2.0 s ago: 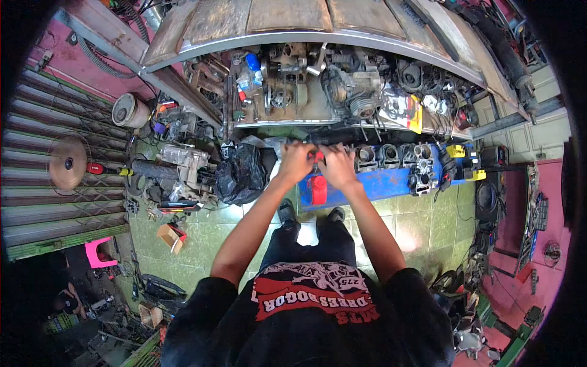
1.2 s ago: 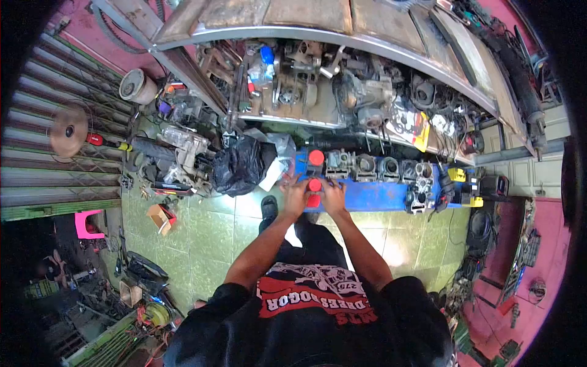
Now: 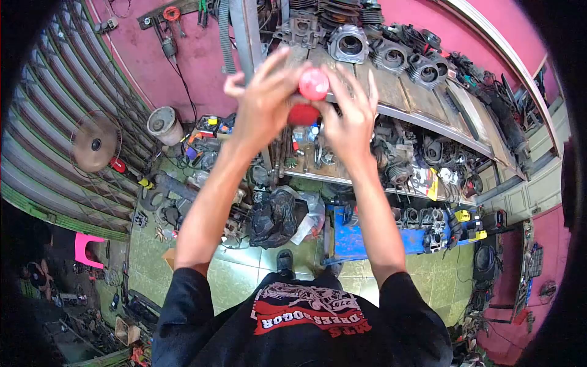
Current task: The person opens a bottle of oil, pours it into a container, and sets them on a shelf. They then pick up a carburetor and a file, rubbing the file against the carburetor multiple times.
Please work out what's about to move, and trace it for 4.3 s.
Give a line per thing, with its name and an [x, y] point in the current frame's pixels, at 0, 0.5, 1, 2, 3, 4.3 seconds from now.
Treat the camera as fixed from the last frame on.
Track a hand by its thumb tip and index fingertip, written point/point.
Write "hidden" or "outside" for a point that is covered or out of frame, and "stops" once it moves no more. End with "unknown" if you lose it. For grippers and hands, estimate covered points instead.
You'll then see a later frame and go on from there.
red oil bottle: [307, 99] [268, 44] [266, 35] [279, 28] [284, 32] [283, 38]
left hand: [298, 95]/[311, 68] [265, 28]/[272, 8] [259, 9]/outside [266, 33]/[274, 13] [276, 32]/[277, 24] [350, 184]/[350, 182]
right hand: [319, 100]/[323, 68] [280, 32]/[286, 11] [272, 17]/outside [283, 47]/[285, 15] [290, 43]/[285, 14] [357, 188]/[356, 181]

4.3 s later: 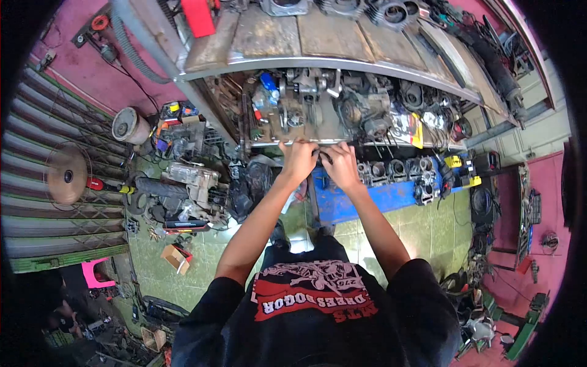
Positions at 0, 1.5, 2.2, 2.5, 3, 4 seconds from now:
dark grey oil bottle with red cap: hidden [336, 178] [308, 169] [284, 153] [211, 65] [208, 24]
left hand: [316, 154]/[316, 151] [333, 184]/[331, 171] [304, 177]/[301, 157] [281, 160]/[276, 136] [219, 66]/[205, 30] [210, 14]/outside
right hand: [324, 157]/[322, 149] [338, 186]/[342, 172] [313, 173]/[317, 155] [295, 156]/[295, 133] [241, 58]/[239, 20] outside

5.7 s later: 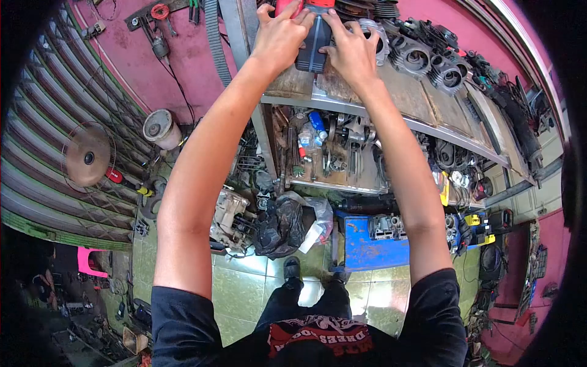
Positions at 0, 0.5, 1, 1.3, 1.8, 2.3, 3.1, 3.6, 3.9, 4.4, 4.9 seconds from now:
metal carburetor: [387, 226] [387, 226] [387, 226] [387, 226] [387, 226] [387, 226] [387, 226] [387, 226] [388, 224] [388, 225] [384, 246]
left hand: [296, 38]/[309, 12] [295, 36]/[309, 9] [291, 32]/[309, 8] [295, 27]/[314, 3] [315, 66]/[325, 59] [360, 205]/[366, 196] [376, 261]/[375, 259] [382, 243]/[381, 230] [382, 234]/[376, 220] [386, 234]/[381, 218] [379, 255]/[373, 238]
right hand: [324, 47]/[324, 13] [326, 40]/[323, 6] [328, 41]/[324, 6] [322, 42]/[323, 9] [340, 66]/[336, 47] [370, 203]/[370, 188] [381, 262]/[382, 255] [393, 251]/[402, 236] [392, 236]/[404, 217] [393, 237]/[401, 221] [389, 257]/[397, 240]

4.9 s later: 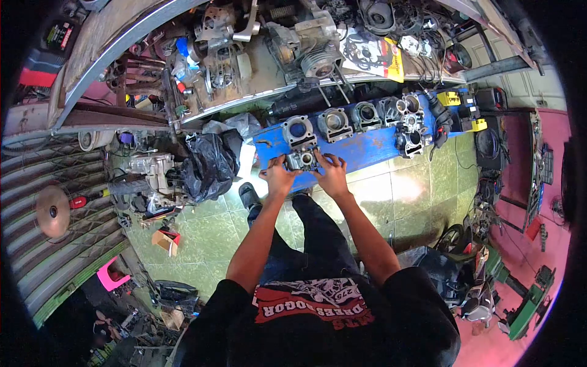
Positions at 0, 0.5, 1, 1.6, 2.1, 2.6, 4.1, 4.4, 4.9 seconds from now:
metal carburetor: [302, 161] [272, 155] [112, 90] [74, 46] [67, 48] stops
left hand: [300, 173]/[283, 154] [268, 182]/[248, 143] [130, 129]/[81, 92] [77, 63]/[62, 48] unknown
right hand: [311, 174]/[316, 149] [287, 178]/[294, 144] [132, 125]/[124, 63] [69, 51]/[88, 10] unknown

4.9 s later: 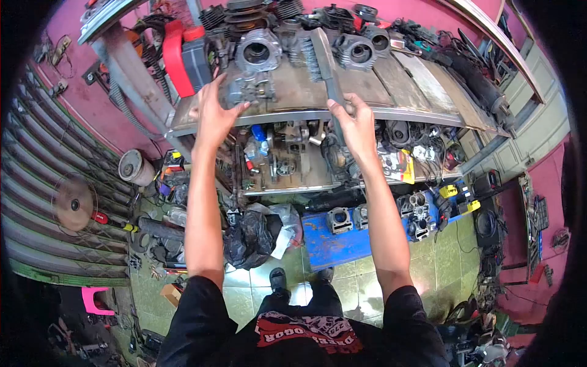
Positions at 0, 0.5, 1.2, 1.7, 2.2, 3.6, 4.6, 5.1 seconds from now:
metal carburetor: [249, 91] [249, 92] [255, 87] [255, 85] [254, 85] [260, 83] [269, 78] [268, 78]
long file-like wire brush: [328, 75] [295, 91] [244, 91] [241, 109] [238, 94] [248, 103] [260, 98] [256, 88]
left hand: [246, 105]/[224, 74] [244, 109]/[234, 81] [250, 105]/[236, 82] [247, 104]/[236, 83] [245, 101]/[235, 84] [253, 104]/[238, 76] [264, 95]/[249, 65] [261, 96]/[248, 67]
right hand: [331, 103]/[337, 97] [289, 118]/[308, 92] [253, 128]/[251, 94] [249, 142]/[247, 111] [240, 130]/[242, 98] [255, 142]/[255, 110] [267, 132]/[267, 100] [260, 128]/[262, 97]

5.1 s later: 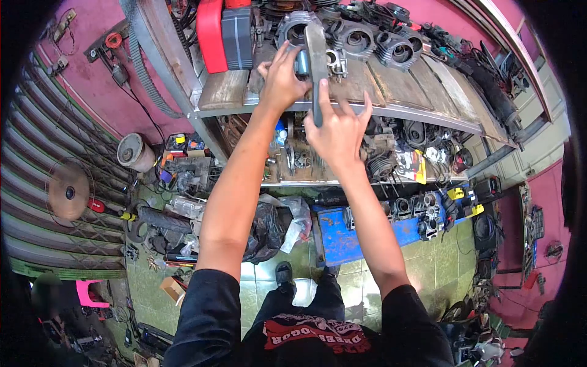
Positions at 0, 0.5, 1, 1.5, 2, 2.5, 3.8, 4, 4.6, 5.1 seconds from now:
long file-like wire brush: [318, 72] [319, 74] [324, 95] [333, 82] [340, 95] [359, 75] [358, 76] [340, 93] [348, 93] [360, 88]
left hand: [309, 81]/[298, 48] [309, 85]/[300, 49] [313, 82]/[300, 46] [315, 83]/[306, 48] [316, 83]/[306, 46] [317, 85]/[309, 48] [316, 83]/[306, 49] [315, 81]/[303, 48] [318, 83]/[308, 48] [323, 80]/[300, 55]
right hand: [314, 116]/[323, 82] [313, 113]/[327, 79] [320, 132]/[328, 97] [324, 125]/[338, 92] [327, 136]/[344, 104] [344, 108]/[364, 82] [337, 96]/[360, 89] [312, 119]/[341, 99] [324, 114]/[350, 95] [340, 113]/[363, 96]

